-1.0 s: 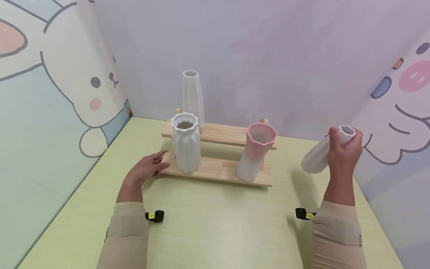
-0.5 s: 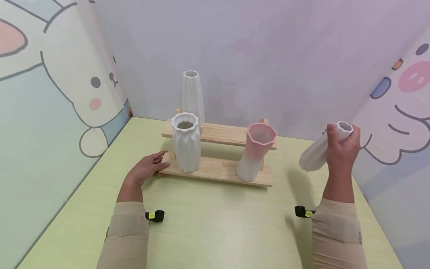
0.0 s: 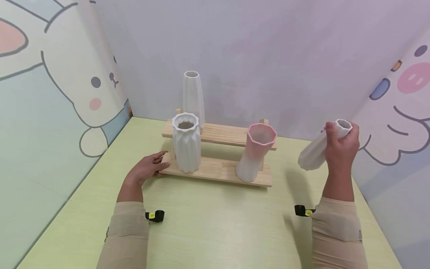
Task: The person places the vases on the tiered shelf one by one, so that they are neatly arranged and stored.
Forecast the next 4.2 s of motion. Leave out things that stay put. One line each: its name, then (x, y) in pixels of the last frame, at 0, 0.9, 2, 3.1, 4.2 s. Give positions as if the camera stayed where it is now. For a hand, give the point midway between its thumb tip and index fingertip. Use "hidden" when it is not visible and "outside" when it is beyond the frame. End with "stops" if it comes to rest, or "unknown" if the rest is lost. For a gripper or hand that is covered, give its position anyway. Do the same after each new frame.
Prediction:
slender white ribbed vase: (322, 146) (322, 142) (320, 138) (319, 133) (318, 127)
right hand: (339, 123) (339, 117) (337, 112) (335, 106) (334, 100)

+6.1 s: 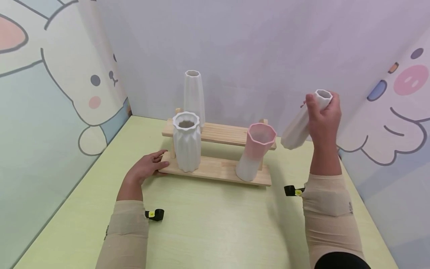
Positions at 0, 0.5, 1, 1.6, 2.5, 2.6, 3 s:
slender white ribbed vase: (304, 121) (300, 119) (297, 117) (293, 116) (289, 115) stops
right hand: (317, 93) (313, 91) (309, 90) (304, 88) (298, 87) stops

